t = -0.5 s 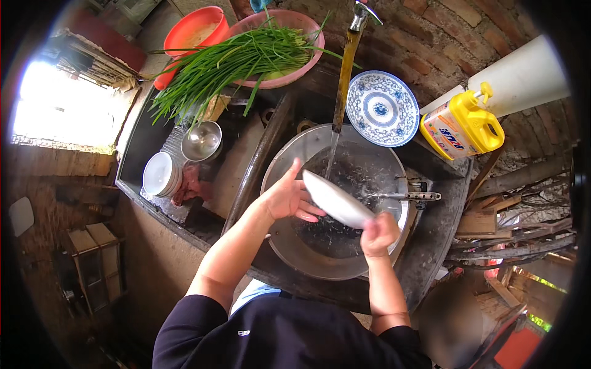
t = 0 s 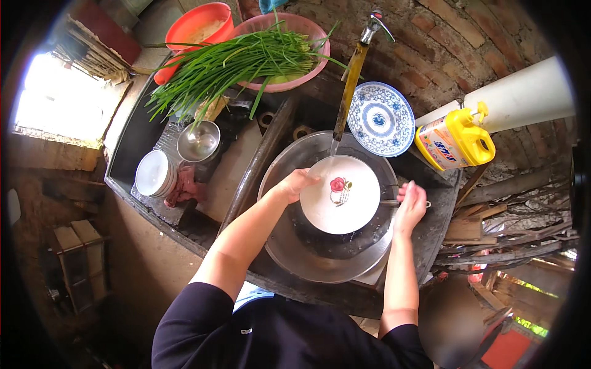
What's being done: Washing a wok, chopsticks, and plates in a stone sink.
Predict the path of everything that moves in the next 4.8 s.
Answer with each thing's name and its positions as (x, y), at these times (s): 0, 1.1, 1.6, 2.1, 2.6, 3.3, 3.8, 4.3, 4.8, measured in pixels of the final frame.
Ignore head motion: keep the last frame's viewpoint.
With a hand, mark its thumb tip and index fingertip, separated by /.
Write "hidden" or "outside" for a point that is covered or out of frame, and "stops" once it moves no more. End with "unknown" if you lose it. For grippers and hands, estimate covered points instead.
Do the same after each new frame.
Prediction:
white plate with red rose: (340, 194) (328, 220) (334, 198) (332, 190) (340, 197) (338, 197) (333, 198) (306, 219) (283, 250)
blue-and-white patterned plate: (380, 119) (342, 165) (343, 168) (337, 155) (342, 159) (338, 185) (332, 186) (301, 215) (262, 262)
left hand: (321, 178)/(326, 175) (299, 204)/(311, 195) (309, 181)/(319, 171) (301, 174)/(305, 165) (312, 183)/(306, 159) (314, 192)/(326, 177) (298, 198)/(309, 180) (284, 218)/(289, 209) (279, 250)/(285, 242)
right hand: (409, 184)/(407, 184) (349, 191)/(347, 180) (359, 207)/(357, 197) (349, 217)/(351, 200) (354, 219)/(359, 204) (341, 132)/(334, 130) (351, 152)/(342, 139) (407, 54)/(404, 42) (401, 87)/(389, 65)

